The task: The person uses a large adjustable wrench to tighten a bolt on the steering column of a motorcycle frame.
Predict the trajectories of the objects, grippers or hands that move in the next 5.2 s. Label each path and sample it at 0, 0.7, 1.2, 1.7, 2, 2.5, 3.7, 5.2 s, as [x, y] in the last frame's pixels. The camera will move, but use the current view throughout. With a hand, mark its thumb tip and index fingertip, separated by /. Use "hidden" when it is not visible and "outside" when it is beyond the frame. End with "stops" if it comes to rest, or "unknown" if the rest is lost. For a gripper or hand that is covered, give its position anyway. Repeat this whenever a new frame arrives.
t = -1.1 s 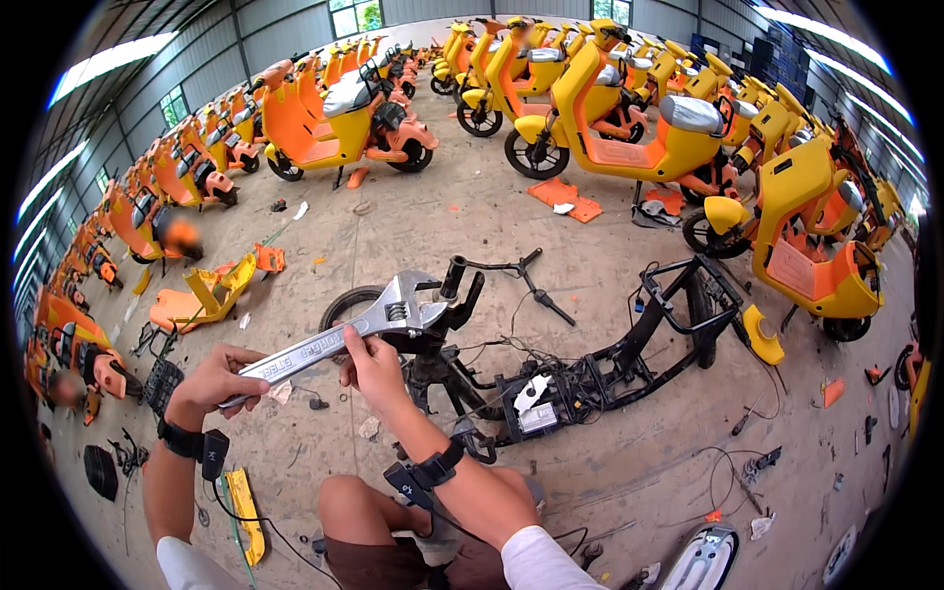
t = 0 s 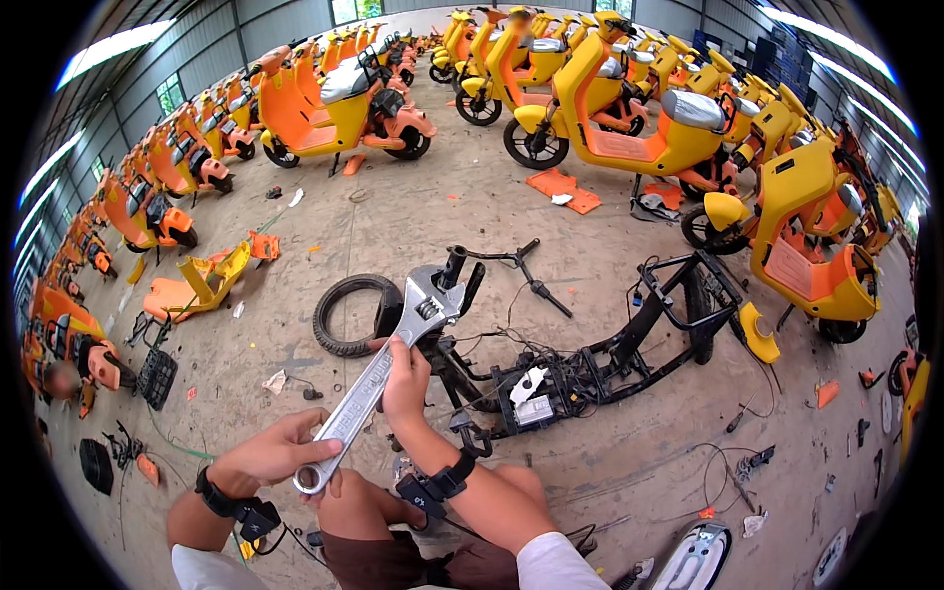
large silver adjustable wrench: [378, 378] [420, 409] [479, 383] [482, 381] [501, 382] [520, 374] [375, 378] [337, 280]
left hand: [339, 446]/[341, 444] [424, 503]/[428, 477] [480, 461]/[469, 476] [485, 468]/[468, 486] [489, 459]/[474, 472] [504, 454]/[490, 465] [343, 482]/[329, 449] [235, 311]/[248, 275]
right hand: [397, 338]/[373, 347] [404, 386]/[398, 398] [496, 373]/[450, 388] [484, 370]/[465, 383] [522, 364]/[479, 385] [536, 361]/[501, 368] [374, 362]/[353, 376] [345, 288]/[324, 307]

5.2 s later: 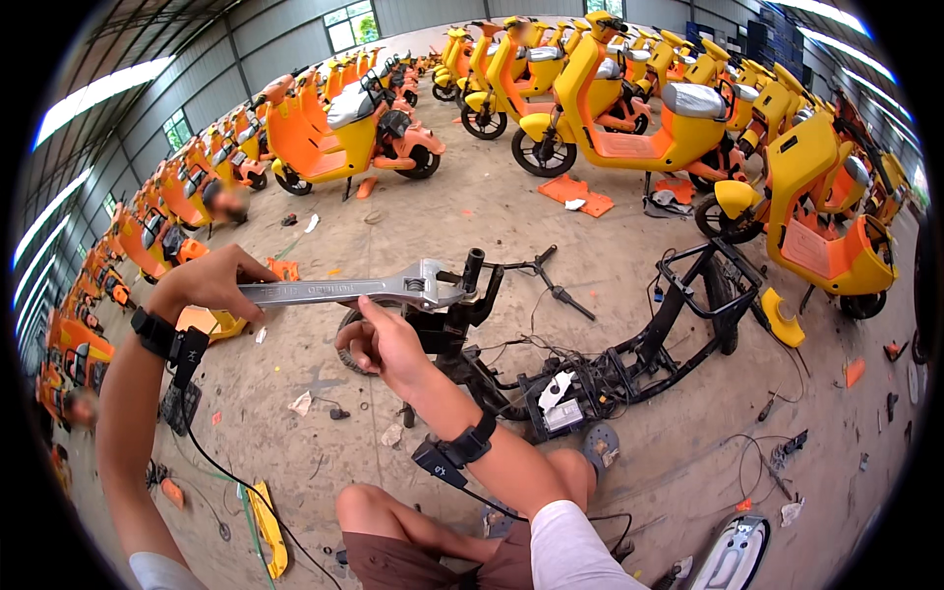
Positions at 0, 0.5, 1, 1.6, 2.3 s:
large silver adjustable wrench: [358, 289] [368, 337] [384, 404] [450, 446] [440, 423]
left hand: [258, 322]/[270, 289] [294, 416]/[296, 375] [406, 512]/[397, 500] [458, 535]/[447, 538] [438, 508]/[427, 509]
right hand: [367, 296]/[347, 316] [380, 320]/[359, 331] [366, 385]/[358, 400] [475, 413]/[442, 454] [474, 396]/[445, 446]

